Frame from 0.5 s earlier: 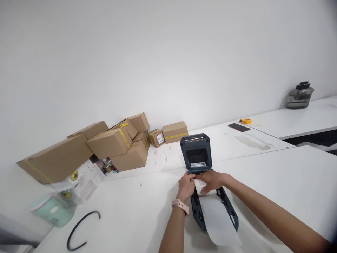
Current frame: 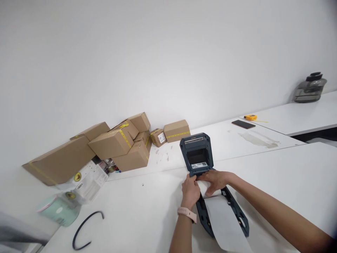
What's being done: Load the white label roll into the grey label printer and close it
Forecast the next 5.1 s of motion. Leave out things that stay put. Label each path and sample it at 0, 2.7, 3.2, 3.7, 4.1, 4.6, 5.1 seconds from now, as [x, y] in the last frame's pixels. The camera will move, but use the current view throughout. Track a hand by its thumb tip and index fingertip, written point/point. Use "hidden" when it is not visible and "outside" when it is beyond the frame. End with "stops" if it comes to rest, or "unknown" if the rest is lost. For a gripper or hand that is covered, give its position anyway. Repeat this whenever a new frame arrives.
grey label printer: [210, 193] [216, 203] [215, 199] [215, 200] [215, 200] [215, 200] [214, 196]
left hand: [195, 182]/[198, 176] [205, 208]/[195, 201] [206, 208]/[195, 200] unknown
right hand: [208, 199]/[195, 181] [236, 214]/[232, 195] [238, 214]/[234, 194] [245, 236]/[233, 210] [240, 229]/[229, 210] [226, 221]/[218, 207] [242, 209]/[233, 187]

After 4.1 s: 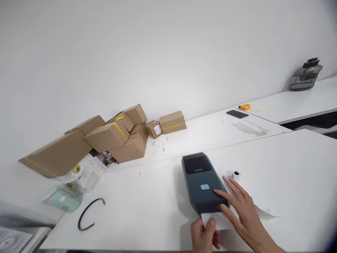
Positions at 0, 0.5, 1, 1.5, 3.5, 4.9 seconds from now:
grey label printer: [203, 184] [203, 184] [202, 180] [200, 177] stops
large white label roll: hidden hidden hidden [199, 175] hidden [212, 152]
small white paper roll with black core: [236, 176] [236, 176] [236, 176] hidden hidden [199, 174]
left hand: [210, 217]/[216, 229] [188, 197]/[185, 189] [181, 190]/[179, 180] [188, 166]/[184, 162] stops
right hand: [222, 205]/[214, 191] [211, 200]/[205, 189] [225, 190]/[219, 172] [192, 125]/[190, 122] unknown

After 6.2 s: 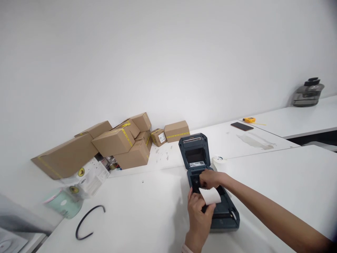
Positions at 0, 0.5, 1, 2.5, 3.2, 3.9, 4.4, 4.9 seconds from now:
grey label printer: [206, 188] [206, 188] [206, 188] [210, 194] [211, 193] [210, 193] [210, 193] [210, 191]
left hand: [211, 203]/[214, 200] [215, 213]/[218, 216] [216, 223]/[223, 226] [201, 203]/[187, 196] [202, 209]/[190, 200] [224, 233]/outside [197, 214]/[188, 201] [198, 205]/[188, 193]
right hand: [208, 190]/[208, 191] [209, 194]/[207, 192] [203, 171]/[203, 172] [230, 201]/[235, 193] [233, 209]/[238, 195] [232, 214]/[233, 197] [216, 208]/[210, 199] [234, 203]/[229, 183]

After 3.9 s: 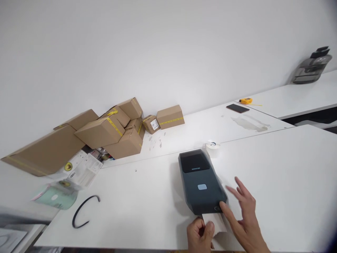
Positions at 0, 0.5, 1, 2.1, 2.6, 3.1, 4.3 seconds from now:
grey label printer: [201, 183] [201, 183] [200, 181] [197, 176] stops
large white label roll: [213, 149] [213, 149] [213, 149] [213, 149] [213, 149] [213, 149] [219, 170]
small white paper roll with black core: hidden hidden hidden [199, 180] [198, 178] [229, 171] hidden
left hand: [211, 221]/[210, 238] [185, 205]/[178, 191] [186, 199]/[177, 184] [186, 166]/[178, 158] [182, 167]/[177, 158] stops
right hand: [221, 202]/[222, 185] [205, 197]/[199, 188] [223, 193]/[220, 172] [197, 177]/[194, 181] [200, 182]/[193, 177] [231, 174]/[226, 169] [226, 189]/[202, 170]

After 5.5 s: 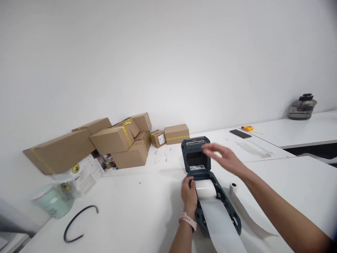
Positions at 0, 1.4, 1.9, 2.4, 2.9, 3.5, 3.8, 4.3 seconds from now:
grey label printer: [207, 193] [212, 199] [212, 198] [211, 199] [211, 199] [211, 196] [211, 196] [214, 197]
left hand: [192, 181]/[194, 178] [205, 206]/[195, 196] [207, 207]/[197, 196] [207, 219]/[197, 206] [225, 231]/[225, 238] [203, 231]/outside [186, 214]/[196, 226] [194, 206]/[191, 199]
right hand: [206, 153]/[201, 148] [231, 210]/[229, 199] [230, 210]/[227, 199] unknown

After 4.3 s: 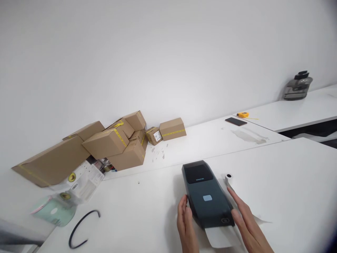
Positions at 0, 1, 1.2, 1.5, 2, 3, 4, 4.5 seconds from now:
grey label printer: [207, 195] [203, 187] stops
large white label roll: hidden [201, 184] [201, 184] [201, 184] [201, 186] [246, 162] [214, 163] [214, 164]
left hand: [186, 206]/[185, 198] [188, 178]/[185, 171] [188, 179]/[184, 173] [188, 178]/[184, 173] [187, 178]/[181, 172] [187, 178]/[181, 173] [187, 178]/[181, 173] [188, 179]/[186, 176]
right hand: [233, 212]/[231, 192] [194, 140]/[197, 130] [193, 138]/[195, 129] [200, 165]/[197, 160] [202, 196]/[190, 179] [245, 163]/[230, 148] [216, 164]/[213, 154] [227, 183]/[222, 182]

